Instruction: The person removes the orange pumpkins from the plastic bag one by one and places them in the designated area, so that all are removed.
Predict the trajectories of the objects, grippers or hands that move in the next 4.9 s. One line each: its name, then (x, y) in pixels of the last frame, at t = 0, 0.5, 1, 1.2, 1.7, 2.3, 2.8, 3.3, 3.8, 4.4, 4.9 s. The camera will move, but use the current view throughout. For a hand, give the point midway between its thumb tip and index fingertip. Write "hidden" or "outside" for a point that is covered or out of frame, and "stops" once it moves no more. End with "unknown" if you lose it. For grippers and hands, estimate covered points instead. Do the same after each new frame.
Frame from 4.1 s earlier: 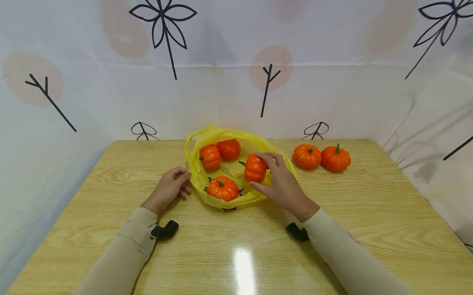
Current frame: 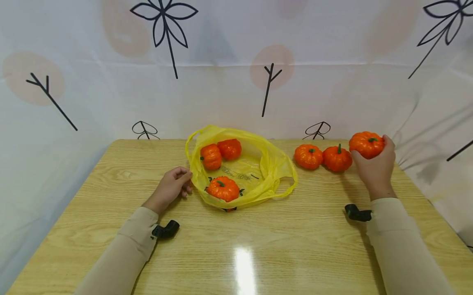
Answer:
small orange pumpkin: (367, 145) (370, 149) (368, 153) (368, 155) (367, 160) stops
right hand: (379, 141) (383, 145) (382, 150) (382, 151) (380, 155) (379, 157) (379, 151) (369, 148) (357, 146) (331, 148) (312, 155)

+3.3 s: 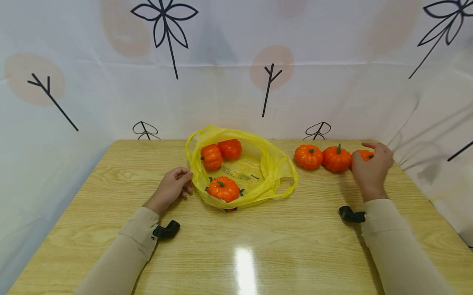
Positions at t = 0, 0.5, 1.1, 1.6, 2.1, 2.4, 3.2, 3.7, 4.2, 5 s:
right hand: (369, 148) (357, 146) (331, 148) (312, 155) (295, 162) (286, 167) (268, 172) (253, 176) (241, 182) (226, 189)

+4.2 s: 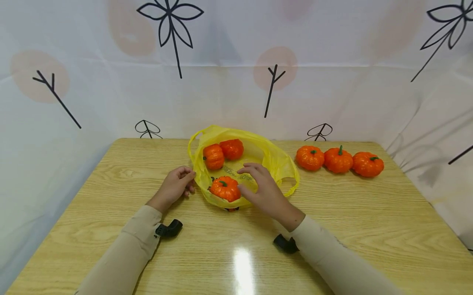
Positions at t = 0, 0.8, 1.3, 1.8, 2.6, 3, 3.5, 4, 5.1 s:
right hand: (244, 181) (228, 188) (227, 192) (227, 193) unknown

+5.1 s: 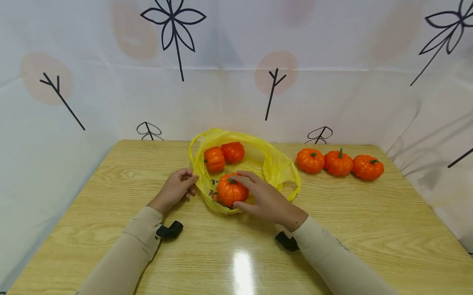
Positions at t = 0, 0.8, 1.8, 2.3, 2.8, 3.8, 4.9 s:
small orange pumpkin: (233, 190) (249, 180) (266, 175) (278, 168) (293, 165) (315, 168) (315, 174)
right hand: (238, 192) (254, 183) (272, 177) (284, 170) (299, 166) (321, 168) (321, 173)

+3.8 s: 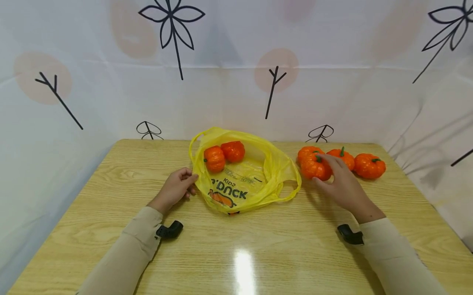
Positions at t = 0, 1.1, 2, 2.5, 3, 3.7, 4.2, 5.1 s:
right hand: (322, 167) (322, 172) (321, 174) (320, 175) (319, 175) (321, 168) (306, 174) (290, 177)

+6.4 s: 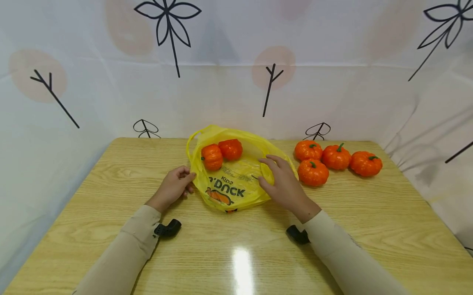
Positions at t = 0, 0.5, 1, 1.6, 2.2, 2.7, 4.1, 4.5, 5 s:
right hand: (266, 170) (257, 168) (244, 169) (236, 158) (232, 152) (220, 155) (215, 156) (221, 157) (226, 160)

